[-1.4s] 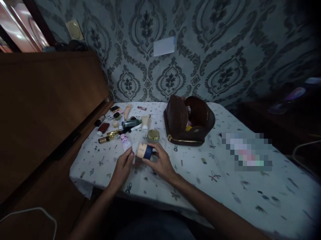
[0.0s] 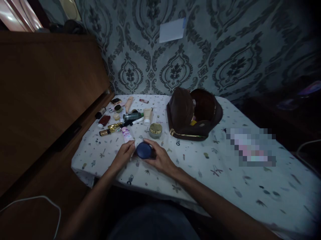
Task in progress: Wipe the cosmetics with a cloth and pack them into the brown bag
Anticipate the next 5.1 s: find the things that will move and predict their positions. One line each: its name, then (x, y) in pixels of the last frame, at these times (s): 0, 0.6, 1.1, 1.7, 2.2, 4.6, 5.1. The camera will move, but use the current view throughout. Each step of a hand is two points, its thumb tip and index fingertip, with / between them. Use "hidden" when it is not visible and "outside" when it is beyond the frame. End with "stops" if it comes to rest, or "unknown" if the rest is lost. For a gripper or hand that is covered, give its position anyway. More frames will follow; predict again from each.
cream jar with dark blue lid: (144, 151) (150, 153) (150, 148) (144, 148) (154, 138) hidden hidden
white wiping cloth: (133, 152) (147, 151) (145, 146) (139, 142) (153, 147) hidden hidden
left hand: (138, 143)/(137, 149) (146, 158)/(153, 153) (142, 153)/(145, 142) (137, 143)/(142, 141) (147, 154)/(151, 140) unknown
right hand: (142, 158)/(143, 140) (143, 159)/(147, 133) (144, 156)/(143, 139) (145, 153)/(146, 140) (155, 141)/(152, 134) (186, 95)/(186, 91) (185, 93)/(186, 89)

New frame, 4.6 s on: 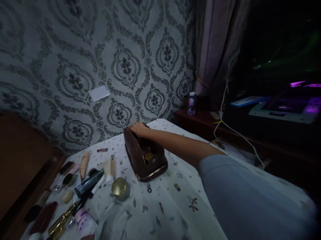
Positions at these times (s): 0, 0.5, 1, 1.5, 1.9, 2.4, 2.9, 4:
white wiping cloth: hidden hidden (108, 234) outside outside (86, 231) (81, 203) (82, 196)
round jar with gold lid: (120, 188) (120, 188) (120, 188) (118, 188) (119, 187) (101, 197) (98, 199) (98, 199)
right hand: (132, 134)/(131, 130) (130, 133)/(130, 130) (133, 128)/(134, 128) (111, 192)/(106, 184) (116, 199)/(111, 182) (96, 204)/(96, 188) (109, 191)/(107, 186) (112, 189)/(108, 186)

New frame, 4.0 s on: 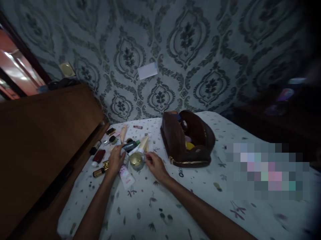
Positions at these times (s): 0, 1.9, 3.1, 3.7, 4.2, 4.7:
white wiping cloth: (123, 154) (104, 141) (128, 177) (144, 185) (143, 189) (149, 191)
square gold compact: (110, 131) (107, 130) (145, 184) (150, 186) (153, 184) (157, 183)
left hand: (124, 152)/(125, 145) (106, 136)/(102, 128) (125, 174)/(126, 167) (155, 199)/(150, 177) (153, 198)/(146, 176) (151, 209)/(159, 200)
right hand: (147, 159)/(144, 156) (133, 176)/(138, 186) (147, 206)/(145, 167) (147, 205)/(149, 163) stops

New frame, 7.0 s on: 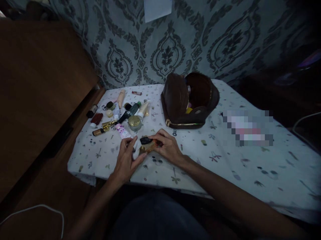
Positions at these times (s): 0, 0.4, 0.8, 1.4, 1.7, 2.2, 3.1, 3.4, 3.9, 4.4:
white wiping cloth: (136, 148) (137, 151) (136, 146) (136, 134) (142, 129) (139, 133) (143, 140) (136, 143) (136, 149) (139, 133)
square gold compact: (148, 143) (150, 143) (149, 141) (153, 142) (154, 141) (151, 133) (150, 143) (145, 144) (149, 139) (151, 142)
left hand: (143, 152)/(139, 136) (135, 154)/(142, 142) (142, 148)/(140, 137) (140, 149)/(148, 134) (143, 149)/(153, 135) (137, 148)/(140, 131) (134, 158)/(145, 146) (131, 157)/(136, 142) (136, 156)/(137, 144) (137, 159)/(141, 140)
right hand: (150, 144)/(146, 138) (150, 144)/(148, 139) (148, 143)/(150, 142) (150, 145)/(152, 146) (150, 143)/(155, 145) (153, 132)/(156, 134) (148, 153)/(144, 132) (148, 154)/(145, 135) (147, 148)/(149, 126) (150, 146)/(148, 138)

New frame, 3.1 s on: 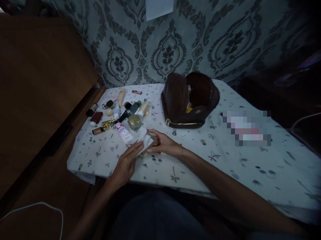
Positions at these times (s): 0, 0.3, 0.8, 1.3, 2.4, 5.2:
white wiping cloth: (143, 139) (136, 142) (136, 148) (140, 132) (146, 129) hidden
square gold compact: (150, 142) (145, 143) (149, 138) (151, 141) (155, 137) hidden
left hand: (134, 157)/(145, 145) (131, 156)/(136, 141) (136, 154)/(137, 143) (137, 158)/(141, 139) (141, 154)/(152, 139) unknown
right hand: (148, 152)/(144, 131) (148, 153)/(145, 134) (147, 147)/(149, 125) (150, 145)/(148, 137) (149, 139)/(153, 142) unknown

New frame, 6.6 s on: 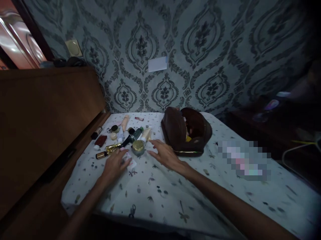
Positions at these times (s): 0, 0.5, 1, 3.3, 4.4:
white wiping cloth: (127, 159) (124, 153) (143, 146) (162, 153) (164, 158)
round jar with gold lid: (138, 147) (139, 147) (143, 147) (171, 149) (193, 115)
left hand: (129, 158)/(129, 151) (127, 152)/(127, 146) (145, 149)/(145, 141) (163, 141)/(164, 139) (165, 158)/(164, 153)
right hand: (149, 150)/(148, 142) (136, 155)/(139, 145) (140, 154)/(140, 145) (168, 157)/(169, 140) (195, 122)/(195, 115)

